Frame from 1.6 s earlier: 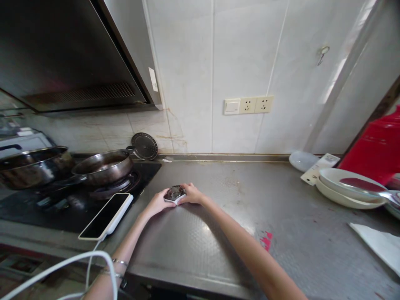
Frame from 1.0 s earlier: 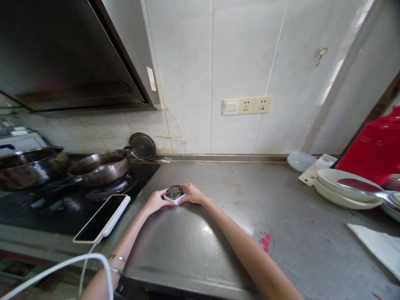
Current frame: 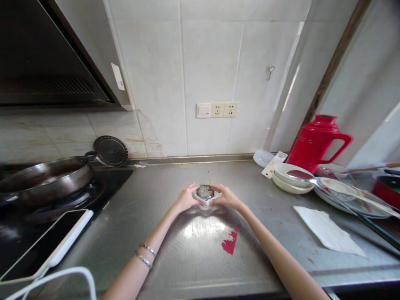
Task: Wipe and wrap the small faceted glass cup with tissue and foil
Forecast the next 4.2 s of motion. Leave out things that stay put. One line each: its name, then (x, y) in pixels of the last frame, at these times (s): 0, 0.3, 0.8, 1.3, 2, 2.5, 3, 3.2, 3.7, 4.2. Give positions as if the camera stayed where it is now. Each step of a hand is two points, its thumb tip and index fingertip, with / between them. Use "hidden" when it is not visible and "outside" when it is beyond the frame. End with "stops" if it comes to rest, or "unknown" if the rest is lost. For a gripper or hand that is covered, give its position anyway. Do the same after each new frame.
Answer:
small white tissue: (206, 202) (206, 204) (206, 205) (206, 206) (206, 207) (206, 207) (206, 209) (205, 210) (205, 211) (211, 186)
left hand: (204, 207)/(203, 189) (205, 209)/(204, 192) (204, 211)/(204, 193) (205, 211)/(204, 194) (204, 211)/(204, 195) (204, 212)/(203, 195) (204, 217)/(198, 191) (200, 216)/(192, 189) (197, 214)/(190, 188) (186, 184)/(187, 185)
right hand: (210, 205)/(207, 187) (210, 207)/(206, 189) (210, 209)/(206, 191) (210, 210)/(206, 191) (210, 211)/(206, 191) (211, 211)/(207, 191) (213, 210)/(212, 191) (217, 205)/(217, 200) (213, 207)/(214, 208) (218, 185)/(220, 187)

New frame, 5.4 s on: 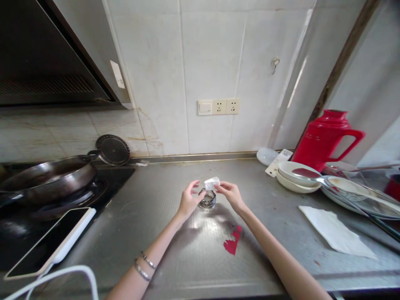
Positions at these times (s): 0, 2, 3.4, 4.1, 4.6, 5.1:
small white tissue: (212, 183) (203, 196) stops
left hand: (206, 194)/(201, 182) (210, 210)/(206, 192) stops
right hand: (215, 186)/(213, 186) (212, 204)/(209, 203) (215, 209)/(205, 203) (216, 208)/(209, 207) (214, 209)/(207, 205) (214, 210)/(210, 207)

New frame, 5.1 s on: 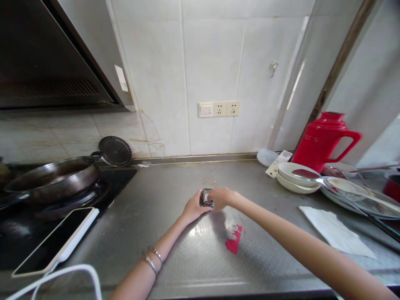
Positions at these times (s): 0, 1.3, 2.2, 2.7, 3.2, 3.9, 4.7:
small faceted glass cup: (207, 198) (207, 198) (201, 194) (201, 191) (200, 192) (198, 195) (199, 192)
small white tissue: (206, 197) (206, 197) (201, 193) (202, 190) (203, 192) (201, 195) (200, 194)
left hand: (211, 210)/(206, 192) (213, 212)/(207, 192) (203, 181)/(209, 193) (198, 179)/(203, 185) unknown
right hand: (215, 210)/(212, 207) (216, 206)/(211, 204) (210, 201)/(206, 200) (212, 203)/(202, 195) (205, 201)/(201, 199) (207, 200)/(203, 200) (204, 204)/(197, 201)

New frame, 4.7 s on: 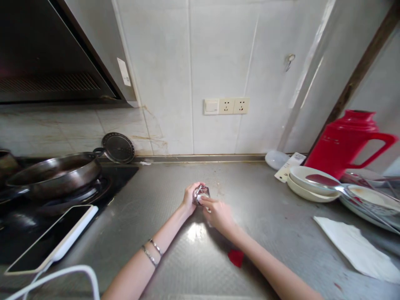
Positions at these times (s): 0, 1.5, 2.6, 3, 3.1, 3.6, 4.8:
right hand: (207, 208)/(199, 204) (206, 210)/(200, 205) (209, 206)/(204, 205) (212, 203)/(207, 202) (212, 203)/(207, 202) (207, 211)/(200, 207) (213, 203)/(206, 204)

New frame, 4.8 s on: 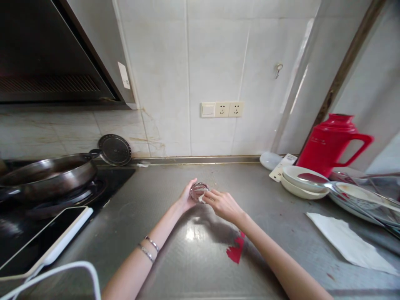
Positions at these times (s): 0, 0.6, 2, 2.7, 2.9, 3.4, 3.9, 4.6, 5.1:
right hand: (210, 202)/(204, 203) (201, 209)/(196, 204) (201, 201)/(196, 198) (209, 202)/(204, 203) (209, 203)/(205, 204) (203, 202)/(200, 198) (210, 204)/(207, 205) (203, 201)/(199, 197) (209, 204)/(205, 205)

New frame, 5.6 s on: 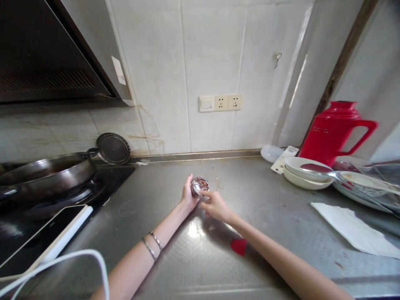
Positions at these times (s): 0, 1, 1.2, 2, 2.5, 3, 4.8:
small faceted glass cup: (199, 187) (206, 198) (208, 200) (209, 199) (202, 191) (199, 188) (208, 198)
small white tissue: (198, 189) (201, 184) (199, 186) (210, 186) (210, 185) (206, 182) (202, 186)
left hand: (192, 175)/(201, 180) (201, 183)/(212, 192) (204, 184)/(214, 193) (203, 182)/(217, 196) (200, 183)/(209, 185) (194, 182)/(199, 181) (207, 186)/(210, 186)
right hand: (202, 205)/(194, 201) (211, 188)/(201, 186) (211, 190)/(200, 188) (215, 185)/(211, 188) (214, 185)/(207, 185) (214, 189)/(205, 185) (213, 192)/(201, 187)

